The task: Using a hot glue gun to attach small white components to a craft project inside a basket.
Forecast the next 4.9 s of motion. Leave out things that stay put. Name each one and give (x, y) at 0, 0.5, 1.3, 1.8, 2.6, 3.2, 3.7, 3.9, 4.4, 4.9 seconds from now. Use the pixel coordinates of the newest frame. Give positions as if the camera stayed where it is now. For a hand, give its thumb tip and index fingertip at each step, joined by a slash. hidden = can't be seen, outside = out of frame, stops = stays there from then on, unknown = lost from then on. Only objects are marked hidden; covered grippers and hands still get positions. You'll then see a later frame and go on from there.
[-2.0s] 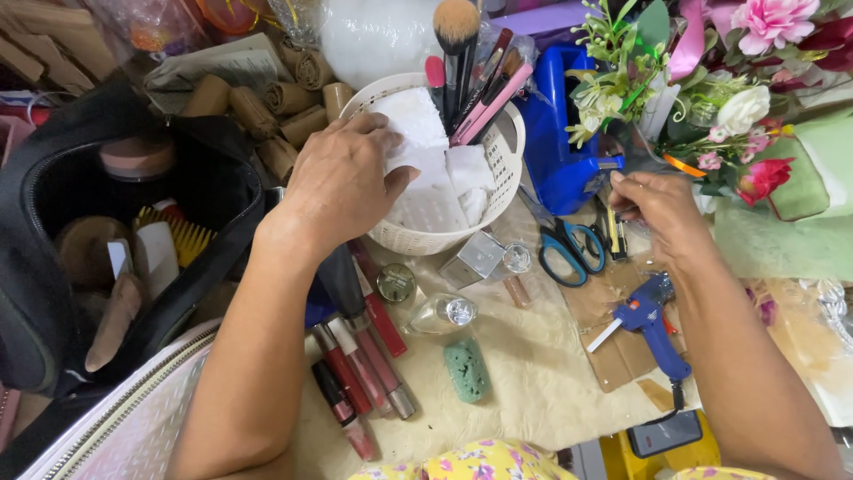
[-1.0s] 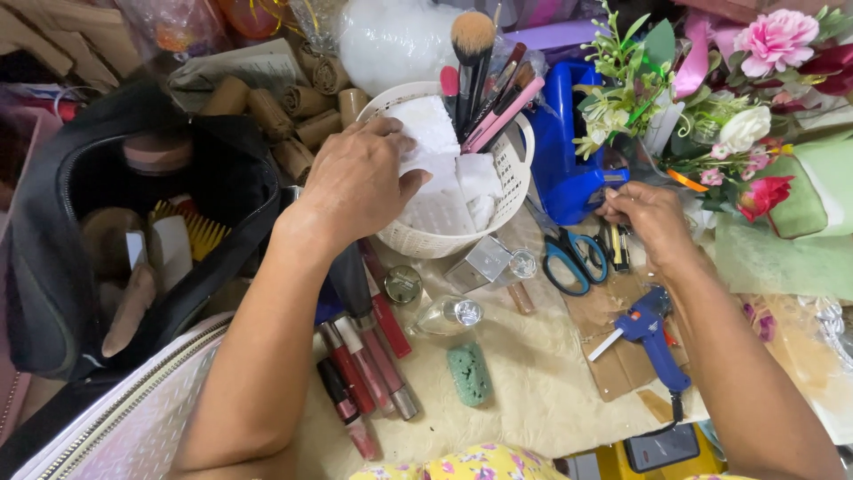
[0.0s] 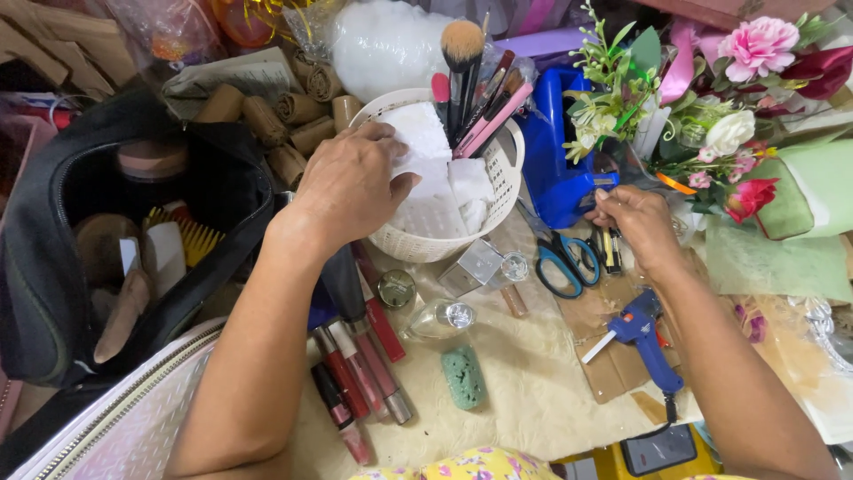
white foam block: (413, 135) (413, 134) (409, 135) (361, 139) (361, 139) (361, 139) (361, 139) (361, 139) (361, 139) (370, 127)
strip of clear tape: hidden hidden hidden (444, 157) (413, 116) (406, 115) (398, 115) (401, 122) (416, 144) hidden
left hand: (407, 180)/(404, 153) (406, 180)/(403, 153) (409, 177)/(399, 149) (432, 160)/(433, 131) (392, 128)/(382, 139) (381, 110)/(371, 143) (364, 108)/(364, 107) (372, 123)/(373, 119) (417, 174)/(408, 174) (410, 181)/(411, 166)
right hand: (596, 188)/(599, 212) (598, 190)/(600, 215) (602, 204)/(621, 232) (468, 184)/(495, 189) (435, 106)/(434, 118) (432, 130)/(449, 148) (450, 144)/(458, 155) (442, 144)/(457, 155) (451, 139)/(451, 148) (437, 140)/(435, 126)

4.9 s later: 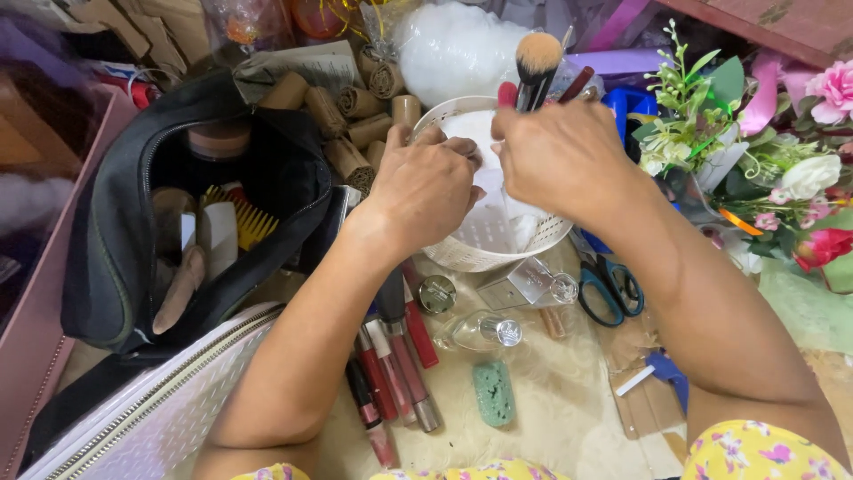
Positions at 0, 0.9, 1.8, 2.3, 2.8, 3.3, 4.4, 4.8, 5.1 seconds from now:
white foam block: (475, 135) (491, 143) (491, 145) (490, 159) stops
bunch of makeup brushes and pencils: (538, 83) (538, 83) (538, 83) (547, 129) (550, 112) (555, 109) (681, 234) (588, 305) (576, 286)
left hand: (472, 188)/(473, 173) (498, 190)/(485, 147) (513, 196)/(504, 152) (517, 146)/(479, 96) (522, 130)/(505, 113) (525, 112)/(513, 116) (669, 229)/(653, 204) (630, 237)/(628, 215) (483, 155)/(503, 128)
right hand: (510, 151)/(506, 136) (582, 168)/(551, 137) (665, 233)/(644, 191) (539, 159)/(576, 188) (528, 143)/(539, 124) (534, 117)/(534, 147) (659, 215)/(655, 210) (581, 250)/(592, 230) (571, 249)/(590, 213)

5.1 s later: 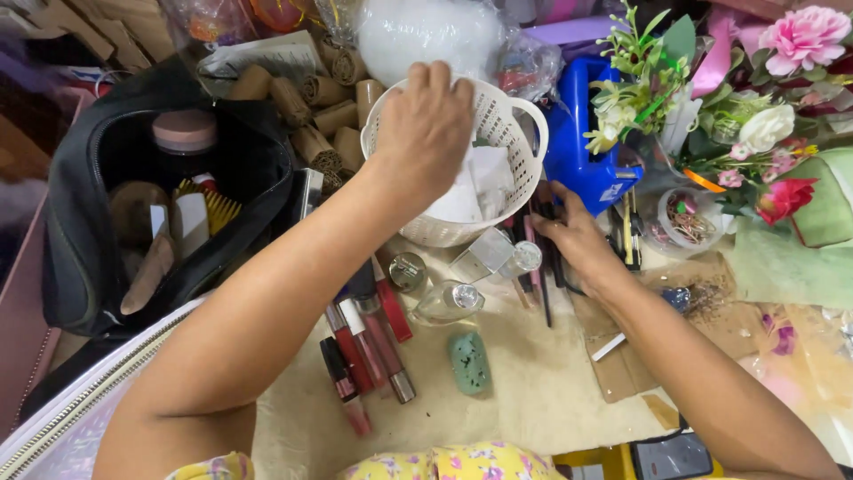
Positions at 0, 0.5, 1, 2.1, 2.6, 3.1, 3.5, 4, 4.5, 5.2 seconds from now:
white foam block: (437, 131) (448, 128) (445, 124) (439, 110) (439, 109) (437, 108) (433, 106) (420, 79) (376, 25) (371, 30)
left hand: (430, 127)/(448, 99) (419, 120)/(434, 96) (413, 119)/(440, 102) (403, 142)/(435, 78) (404, 143)/(434, 79) (404, 143)/(432, 76) (403, 143)/(429, 73) (401, 124)/(410, 43) (368, 87)/outside (366, 89)/(352, 2)
right hand: (529, 216)/(551, 182) (579, 238)/(585, 192) (645, 258)/(641, 215) (609, 147)/(628, 189) (640, 170)/(638, 191) (616, 185)/(615, 201) (618, 184)/(615, 209) (626, 178)/(636, 197) (466, 140)/(447, 145) (443, 151)/(440, 156)

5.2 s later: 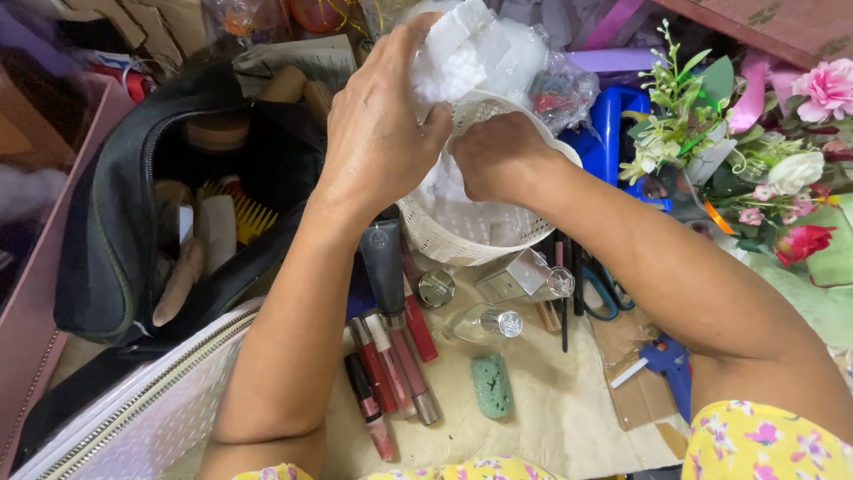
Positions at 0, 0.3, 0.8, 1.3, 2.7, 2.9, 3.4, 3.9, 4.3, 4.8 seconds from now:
white foam block: (457, 53) (458, 55) (457, 54) (463, 62) (483, 85) (482, 84) (474, 81) (470, 81) stops
blue hot glue gun: (669, 361) (669, 361) (669, 361) (669, 361) (732, 340) (768, 289) (531, 139) (508, 139) (521, 132) (512, 130)
left hand: (434, 109)/(434, 22) (434, 109)/(436, 23) (433, 107)/(434, 24) (439, 113)/(441, 27) (456, 132)/(464, 48) (453, 129)/(462, 46) (447, 128)/(454, 45) (444, 127)/(451, 43) (447, 131)/(456, 47) (435, 127)/(447, 45)
right hand: (482, 170)/(477, 174) (476, 172)/(478, 166) (477, 155)/(487, 142) (520, 159)/(466, 146) (740, 377)/(732, 348) (768, 323)/(737, 293) (528, 170)/(561, 179) (499, 163)/(539, 180) (517, 156)/(546, 176) (504, 149)/(534, 159)

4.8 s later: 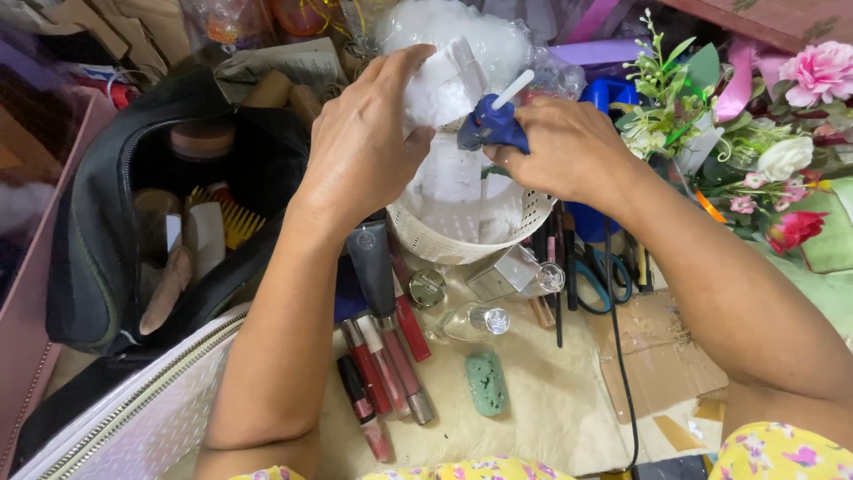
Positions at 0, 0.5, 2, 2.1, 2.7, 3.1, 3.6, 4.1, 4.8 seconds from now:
white foam block: (444, 85) (451, 106) (474, 135) (476, 138) (463, 137) (461, 137) (471, 137) (463, 141) (451, 137)
blue hot glue gun: (494, 128) (514, 139) (809, 261) (809, 264) (786, 301) (735, 333) (699, 342) hidden hidden
left hand: (414, 129)/(422, 47) (428, 146)/(438, 70) (439, 148)/(465, 128) (450, 144)/(469, 133) (463, 160)/(450, 175) (450, 159)/(448, 172) (464, 145)/(468, 126) (391, 126)/(385, 130) (440, 170)/(434, 169)
right hand: (487, 148)/(518, 156) (507, 165)/(549, 180) (788, 284)/(777, 290) (789, 285)/(774, 293) (756, 312)/(768, 337) (720, 354)/(756, 369) (716, 325)/(745, 342) (558, 172)/(555, 137) (490, 159)/(465, 161)

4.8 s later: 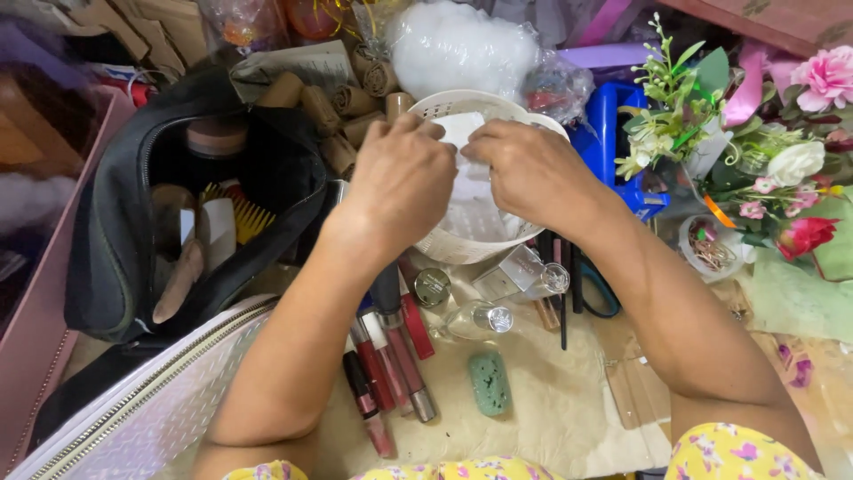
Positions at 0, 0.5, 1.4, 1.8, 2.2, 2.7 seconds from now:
left hand: (449, 170)/(442, 169) (447, 182)/(437, 184) (436, 201)/(419, 191) (448, 182)/(434, 178) (370, 116)/(328, 146) (502, 417)/(506, 383)
right hand: (499, 160)/(474, 162) (502, 155)/(470, 161) (542, 132)/(543, 129) (532, 132)/(541, 134) (606, 159)/(608, 140) (530, 367)/(524, 348)

